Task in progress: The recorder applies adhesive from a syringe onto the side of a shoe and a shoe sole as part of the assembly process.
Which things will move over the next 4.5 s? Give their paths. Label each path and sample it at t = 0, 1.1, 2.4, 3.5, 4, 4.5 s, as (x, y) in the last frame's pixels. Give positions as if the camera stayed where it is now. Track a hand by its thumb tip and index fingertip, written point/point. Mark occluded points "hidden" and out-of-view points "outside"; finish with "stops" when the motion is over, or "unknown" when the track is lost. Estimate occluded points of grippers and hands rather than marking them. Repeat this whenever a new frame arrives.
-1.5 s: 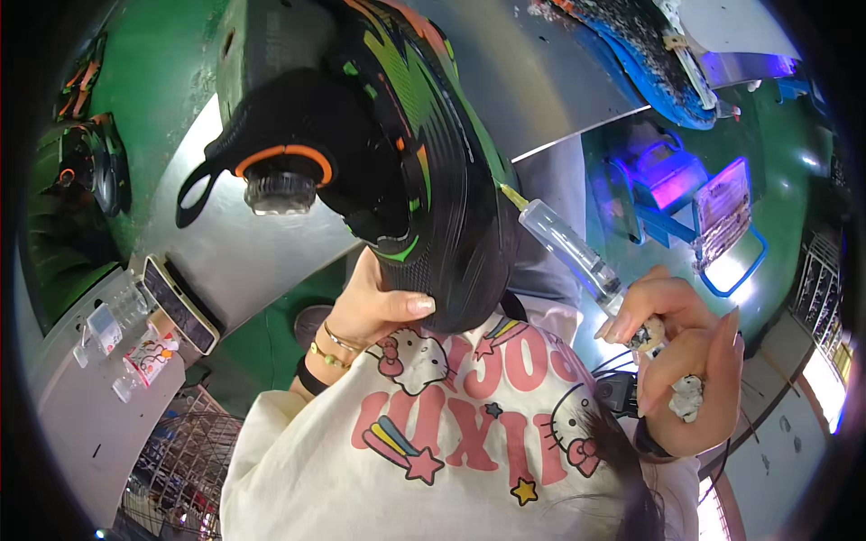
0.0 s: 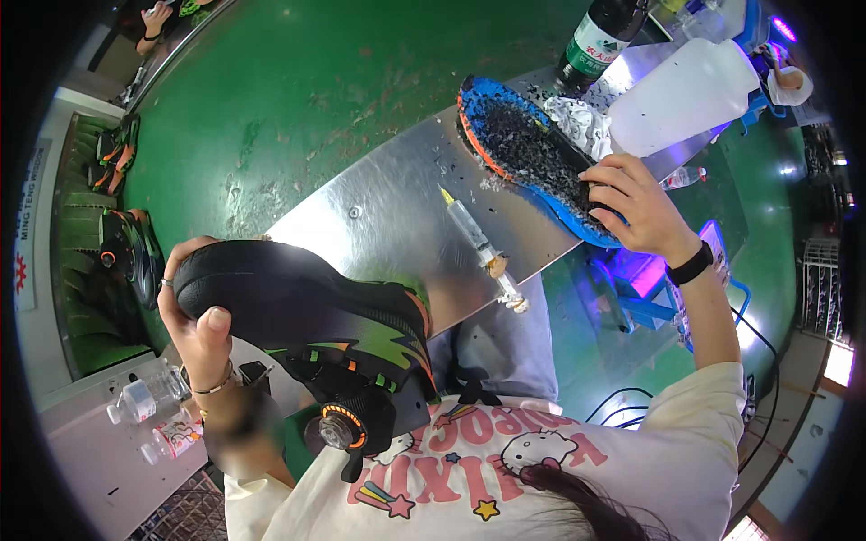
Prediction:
black and green sneaker: (318, 331) (344, 328) (403, 269) (365, 262) (344, 274) (343, 277)
black adhesive syringe: (579, 160) (621, 250) (595, 234) (490, 281) (487, 319) (494, 331)
left hand: (221, 311)/(208, 242) (334, 256)/(300, 176) (446, 208)/(436, 112) (313, 104)/(340, 91) (320, 111)/(346, 114) (318, 119)/(341, 128)
right hand: (598, 214)/(595, 197) (645, 253)/(623, 249) (793, 340)/(666, 395) (644, 305)/(549, 365) (627, 326)/(544, 389) (625, 340)/(548, 396)

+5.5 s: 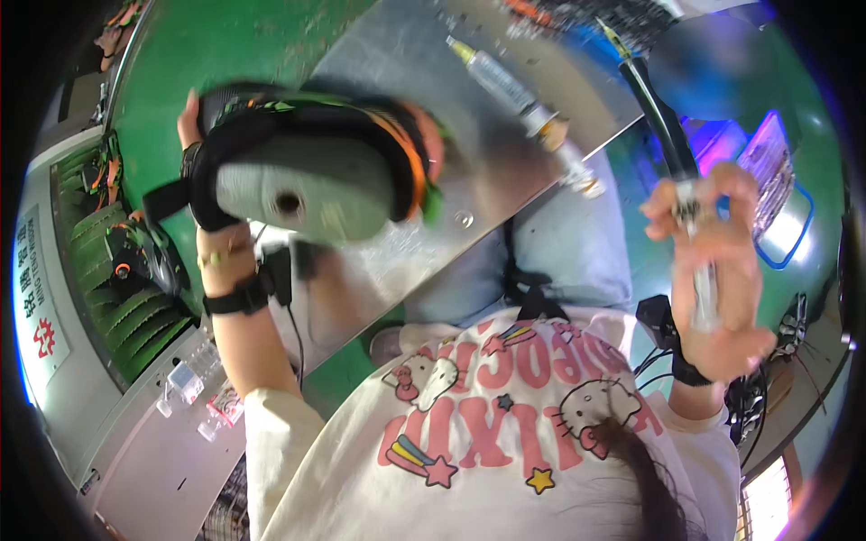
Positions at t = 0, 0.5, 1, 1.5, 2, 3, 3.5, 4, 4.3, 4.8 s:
black and green sneaker: (311, 162) (378, 208) (440, 207) (428, 217) (433, 219) (386, 78) (410, 212) (411, 222) stops
black adhesive syringe: (673, 156) (731, 133) (663, 279) (638, 264) (687, 310) (681, 227) (732, 135) (677, 305) (664, 304) (713, 266)
left hand: (210, 112)/(235, 94) (375, 344)/(392, 282) (525, 312)/(529, 240) (535, 310)/(536, 244) (531, 300)/(552, 238) (560, 66)/(569, 51) (499, 300)/(505, 227) (496, 323)/(506, 234) (507, 324)/(507, 229) (508, 318)/(511, 227)
right hand: (776, 344)/(677, 268) (792, 194)/(739, 142) (797, 440)/(689, 436) (792, 393)/(662, 406) (806, 417)/(690, 467) (741, 491)/(645, 381) (817, 197)/(754, 197) (799, 450)/(695, 459) (802, 439)/(686, 450) (791, 473)/(681, 444)

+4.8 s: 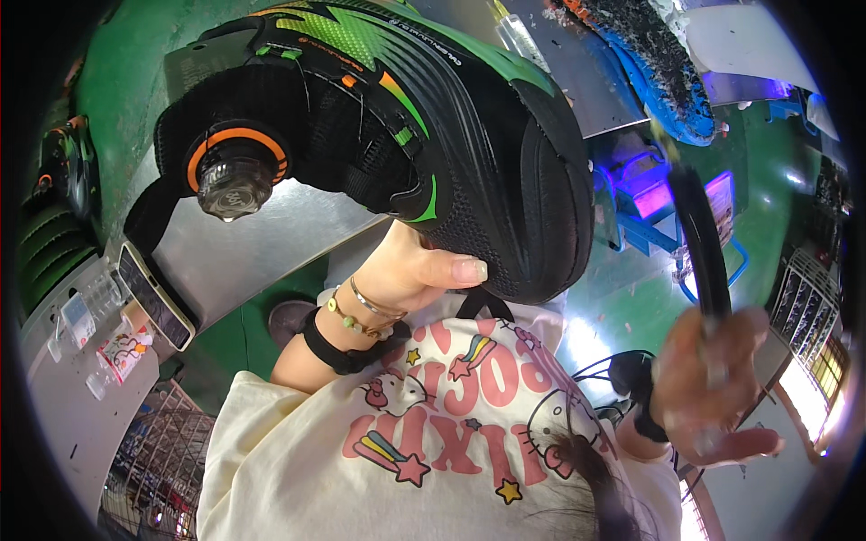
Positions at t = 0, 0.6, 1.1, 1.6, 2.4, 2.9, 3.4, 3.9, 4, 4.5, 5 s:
black and green sneaker: (392, 142) (360, 105) (98, 91) (85, 146) stops
black and green sneaker: hidden hidden hidden hidden hidden (300, 108) (303, 196) outside outside outside outside
black adhesive syringe: (701, 250) (780, 116) (725, 136) (716, 152) (717, 154) (743, 142) (735, 145) (772, 142) (755, 122) (716, 91) (623, 77)
left hand: (470, 279)/(488, 185) (472, 255)/(495, 150) (100, 108)/(116, 97) unknown
right hand: (779, 441)/(670, 421) (655, 389)/(665, 173) (778, 196)/(748, 171) (772, 208)/(736, 204) (778, 209)/(736, 206) (772, 187)/(725, 183) (768, 193)/(707, 191) unknown

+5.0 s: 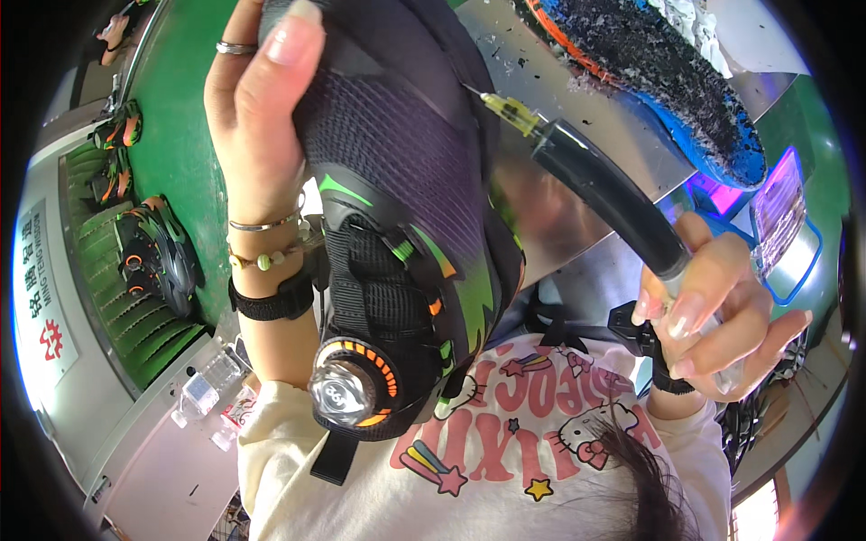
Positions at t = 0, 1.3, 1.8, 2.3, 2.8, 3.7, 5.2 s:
black and green sneaker: (406, 216) (377, 237) (374, 228) (381, 224) (317, 201) (460, 235) (472, 196)
black adhesive syringe: (620, 210) (566, 303) (575, 317) (588, 330) (754, 212) (665, 321) (706, 332)
left hand: (283, 24)/outside (266, 45)/(280, 29) (273, 47)/(285, 37) (279, 56)/(293, 50) (236, 288)/(260, 263) (566, 344)/(566, 264) (614, 222)/(630, 236)
right hand: (815, 316)/(693, 384) (728, 348)/(621, 403) (718, 363)/(624, 405) (724, 383)/(628, 412) (811, 264)/(748, 258) (799, 453)/(678, 451) (753, 523)/(670, 459)

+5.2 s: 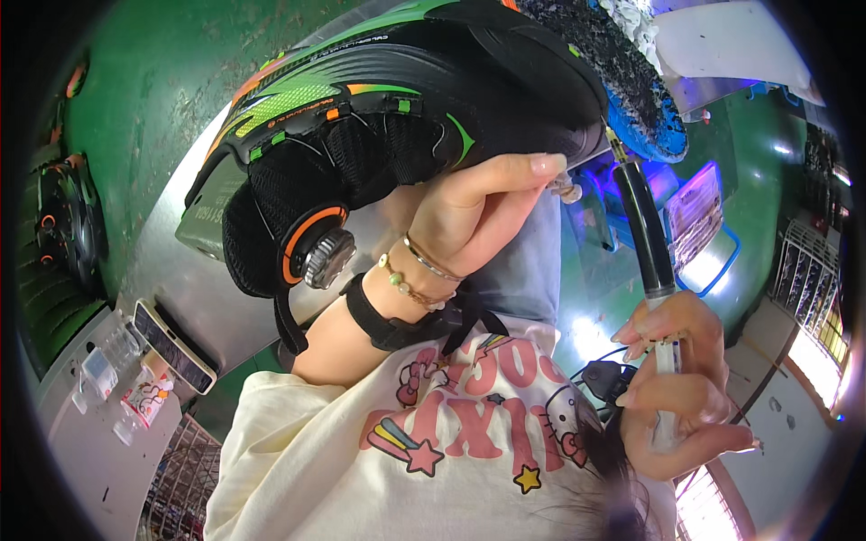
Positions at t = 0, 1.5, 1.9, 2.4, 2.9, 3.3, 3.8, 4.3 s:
black and green sneaker: (392, 128) (267, 244) (289, 256) (298, 271) (308, 273) (313, 275) (304, 261) (268, 196)
clear adhesive syringe: (566, 187) (566, 187) (609, 112) (630, 193) (505, 281) (486, 281) (496, 277) (486, 230)
black adhesive syringe: (647, 243) (657, 99) stops
left hand: (536, 163)/(552, 176) (151, 269)/(172, 243) (150, 282)/(162, 251) (148, 296)/(165, 279) (149, 300)/(165, 264) (151, 301)/(160, 273) (146, 278)/(159, 246) (165, 263)/(179, 247)
right hand: (756, 438)/(630, 399) (530, 191)/(525, 157) (591, 234)/(581, 193) (711, 263)/(613, 253) (705, 360)/(567, 389) (698, 348)/(565, 373) (698, 352)/(578, 367) (666, 288)/(556, 323)

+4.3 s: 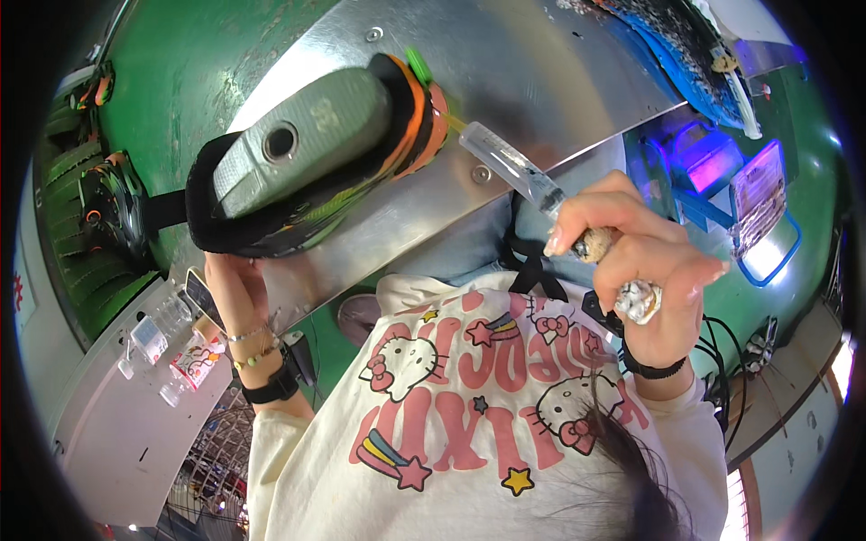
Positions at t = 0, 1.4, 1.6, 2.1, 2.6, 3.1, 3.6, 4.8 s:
black and green sneaker: (318, 162) (363, 190) (359, 183) (401, 198) (444, 180) (139, 119) (130, 181) (130, 181)
clear adhesive syringe: (534, 187) (556, 151) (572, 72) (551, 204) (614, 323) (764, 176) (744, 106) (719, 131)
left hand: (213, 233)/(228, 216) (274, 322)/(359, 280) (274, 316)/(349, 276) (383, 339)/(421, 269) (499, 315)/(511, 245) (140, 132)/(159, 103) (208, 2)/outside (292, 40)/(262, 54)
right hand: (740, 273)/(615, 301) (748, 214)/(629, 262) (730, 40)/(703, 145) (791, 236)/(660, 322) (780, 390)/(665, 412) (815, 282)/(730, 236) (796, 185)/(735, 167) (761, 180)/(717, 161)

